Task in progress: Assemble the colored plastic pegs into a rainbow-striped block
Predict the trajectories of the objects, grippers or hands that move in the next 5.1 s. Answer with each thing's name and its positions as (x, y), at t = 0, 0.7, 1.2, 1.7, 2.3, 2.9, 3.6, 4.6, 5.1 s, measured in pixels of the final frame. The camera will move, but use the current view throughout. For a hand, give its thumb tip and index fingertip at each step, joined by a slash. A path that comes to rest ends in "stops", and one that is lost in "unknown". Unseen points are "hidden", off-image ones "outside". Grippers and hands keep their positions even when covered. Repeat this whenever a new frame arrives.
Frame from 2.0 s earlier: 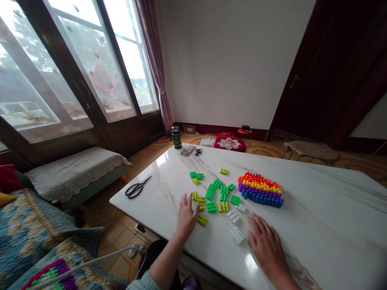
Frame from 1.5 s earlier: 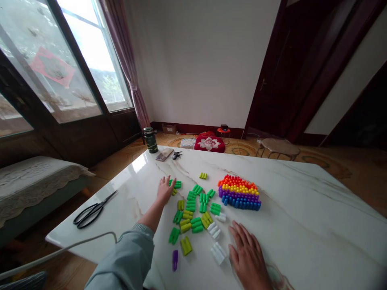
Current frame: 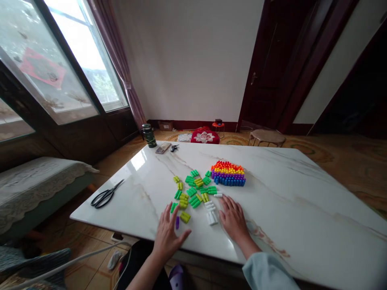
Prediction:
white peg piece: (218, 195) (217, 195) (219, 193) (180, 186) stops
green peg piece: (212, 190) (212, 190) (212, 190) (216, 191) (221, 187) (220, 187) (219, 183) stops
green peg piece: (203, 190) (203, 190) (203, 190) (203, 190) (203, 190) (203, 190) (203, 190) (205, 180) (206, 176)
left hand: (187, 227)/(180, 204) (190, 214)/(179, 196) stops
right hand: (223, 211)/(220, 199) (218, 200)/(220, 188) (227, 194)/(225, 194) (217, 189)/(215, 185) (224, 188)/(225, 186) (219, 198)/(216, 193) (220, 197)/(218, 190) (208, 181)/(203, 176) (207, 179)/(205, 179)

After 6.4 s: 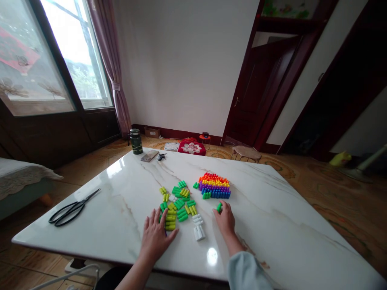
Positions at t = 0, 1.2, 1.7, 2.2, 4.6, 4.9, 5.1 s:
green peg piece: (220, 208) (217, 198) stops
right hand: (215, 209)/(220, 201) (216, 200)/(220, 200) (219, 201)/(220, 201) (217, 202)/(214, 202) (213, 230)/(209, 219) stops

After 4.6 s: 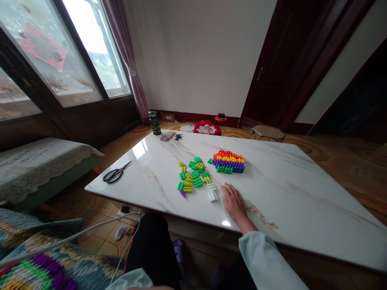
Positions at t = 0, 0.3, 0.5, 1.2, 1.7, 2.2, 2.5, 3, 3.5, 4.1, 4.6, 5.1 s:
green peg piece: (197, 160) (197, 160) (197, 160) (197, 160) (197, 160) (197, 160) (197, 160) (197, 160) (197, 160) (197, 160) (197, 158) (206, 156)
right hand: (225, 196)/(222, 187) (225, 196)/(222, 187) (225, 195)/(222, 187) (225, 196)/(222, 188) (225, 196)/(221, 187) (224, 197)/(221, 188) (224, 198)/(221, 187) (223, 197)/(222, 187) (226, 199)/(221, 188) (225, 195)/(221, 188) (197, 159)/(198, 156) (206, 158)/(207, 157)

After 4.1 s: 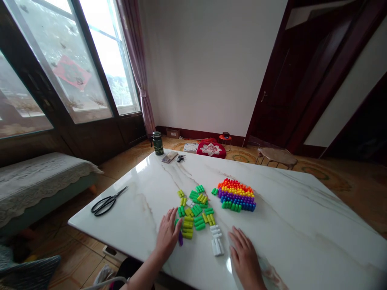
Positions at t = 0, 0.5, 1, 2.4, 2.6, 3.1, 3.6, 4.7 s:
green peg piece: (200, 189) (199, 187) (210, 188) (248, 217) (246, 211) stops
left hand: (178, 222)/(177, 209) (170, 221)/(176, 208) (172, 220)/(176, 205) (171, 218)/(175, 206) (172, 219)/(175, 206) (171, 219)/(175, 206) (175, 213)/(177, 201) (201, 201)/(202, 197)
right hand: (232, 244)/(228, 233) (200, 189)/(200, 185) (209, 191)/(210, 189) (248, 219)/(250, 216) (251, 212)/(252, 211) (251, 212)/(252, 210) (234, 225)/(233, 228) (234, 224)/(232, 226)

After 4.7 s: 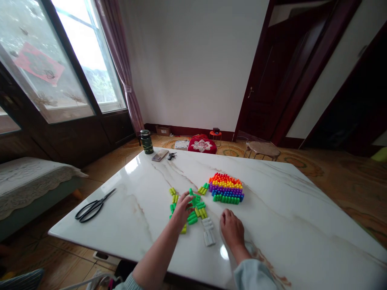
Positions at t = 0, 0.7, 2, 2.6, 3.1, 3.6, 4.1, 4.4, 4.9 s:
green peg piece: (191, 195) (206, 234) (218, 204) (217, 200) stops
green peg piece: hidden (204, 247) (191, 216) (193, 214) (209, 206) (229, 203) stops
green peg piece: (192, 218) (192, 218) (192, 218) (192, 218) (192, 218) (192, 218) (192, 218) (192, 218) (193, 210)
left hand: (193, 197)/(193, 193) (204, 229)/(212, 242) (194, 217)/(194, 212) (192, 221)/(194, 208) (195, 221)/(194, 205) (194, 221)/(196, 208) (194, 221)/(196, 208) (194, 220)/(200, 220) (192, 213)/(195, 201)
right hand: (225, 215)/(223, 217) (206, 236)/(206, 235) (221, 209)/(220, 209) (212, 210)/(210, 207) (215, 209)/(214, 206) (233, 208)/(233, 207) (226, 213)/(224, 209) (221, 218)/(217, 212) (221, 218)/(217, 212)

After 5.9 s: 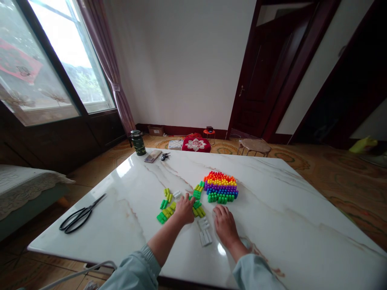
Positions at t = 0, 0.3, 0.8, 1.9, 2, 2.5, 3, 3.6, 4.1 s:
green peg piece: (189, 199) (188, 198) (186, 200) (199, 207) (205, 204) (209, 167) (232, 203) (231, 201) (229, 201)
green peg piece: hidden hidden (183, 205) (188, 216) stops
left hand: (190, 215)/(194, 203) (187, 211)/(193, 203) (187, 203)/(186, 197) (192, 214)/(194, 208) (192, 215)/(195, 210) (192, 215)/(195, 211) (192, 215)/(194, 211) (192, 215)/(194, 211) (187, 223)/(191, 203)
right hand: (217, 216)/(212, 211) (217, 217)/(212, 211) (218, 217)/(212, 212) (202, 208)/(202, 207) (204, 204)/(203, 205) (213, 170)/(210, 163) (239, 207)/(234, 200) (233, 204)/(237, 201) (192, 223)/(185, 214)

